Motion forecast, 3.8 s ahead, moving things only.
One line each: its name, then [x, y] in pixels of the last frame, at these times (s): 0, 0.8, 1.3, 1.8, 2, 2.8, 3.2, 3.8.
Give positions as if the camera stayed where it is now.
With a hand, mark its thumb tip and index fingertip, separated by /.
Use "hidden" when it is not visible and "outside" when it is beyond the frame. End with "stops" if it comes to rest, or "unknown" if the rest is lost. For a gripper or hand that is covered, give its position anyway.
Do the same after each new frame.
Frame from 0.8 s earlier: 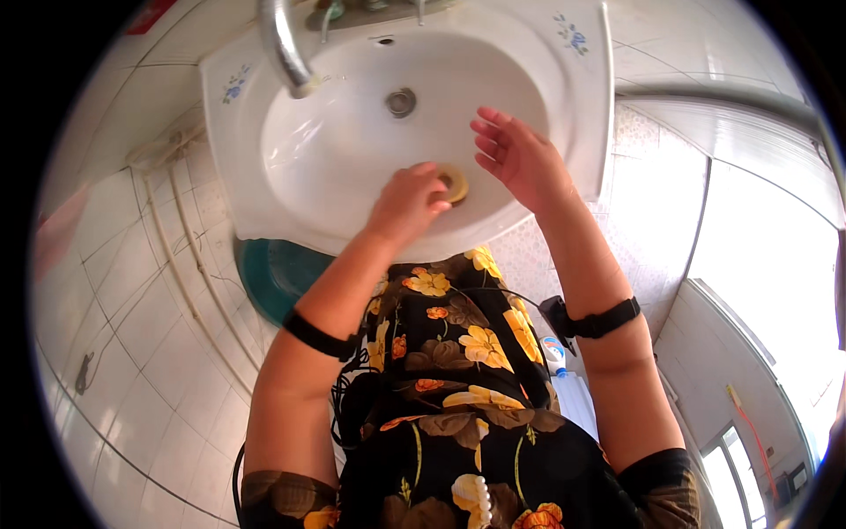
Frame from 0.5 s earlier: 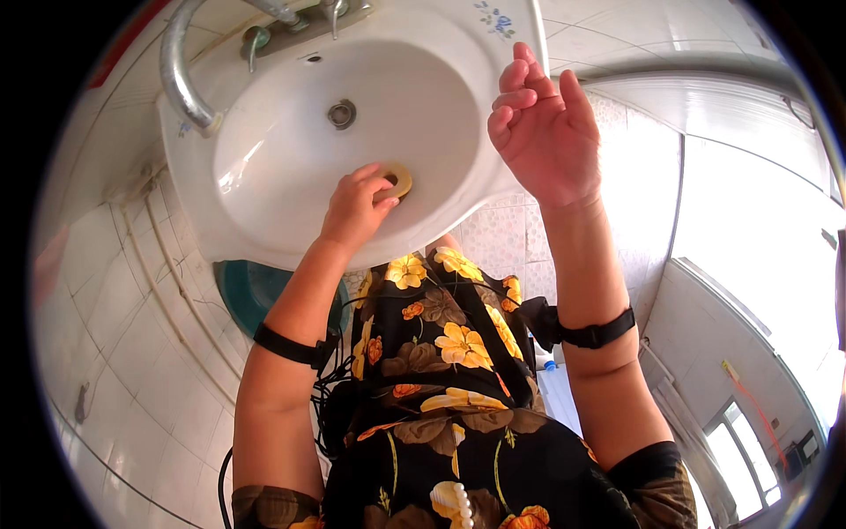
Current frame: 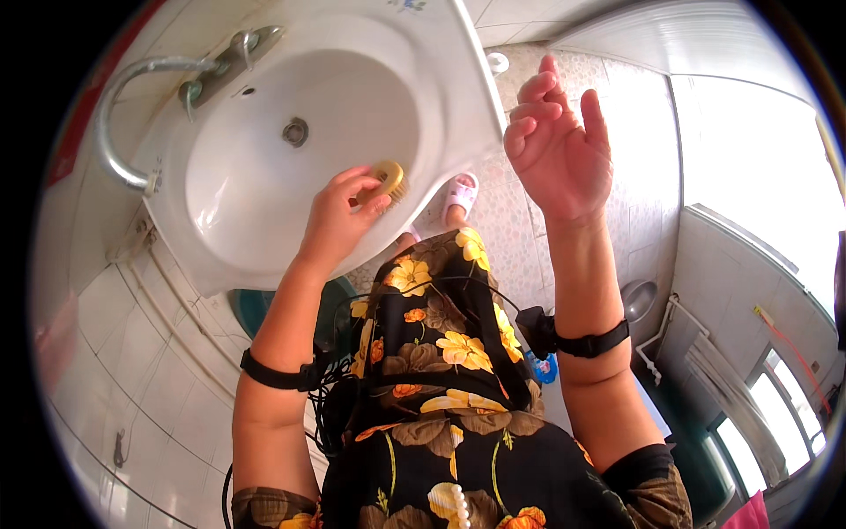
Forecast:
round yellow scrub brush: [382, 184] [643, 67] [663, 60] [619, 41] [525, 16] [471, 69] stops
left hand: [387, 199]/[378, 185] [620, 47]/[645, 66] [642, 34]/[666, 55] [606, 22]/[620, 36] [532, 20]/[515, 18] [475, 77]/[466, 69] [479, 74]/[471, 67] [479, 77]/[476, 66]
right hand: [599, 97]/[553, 60] [688, 160]/[668, 141] unknown

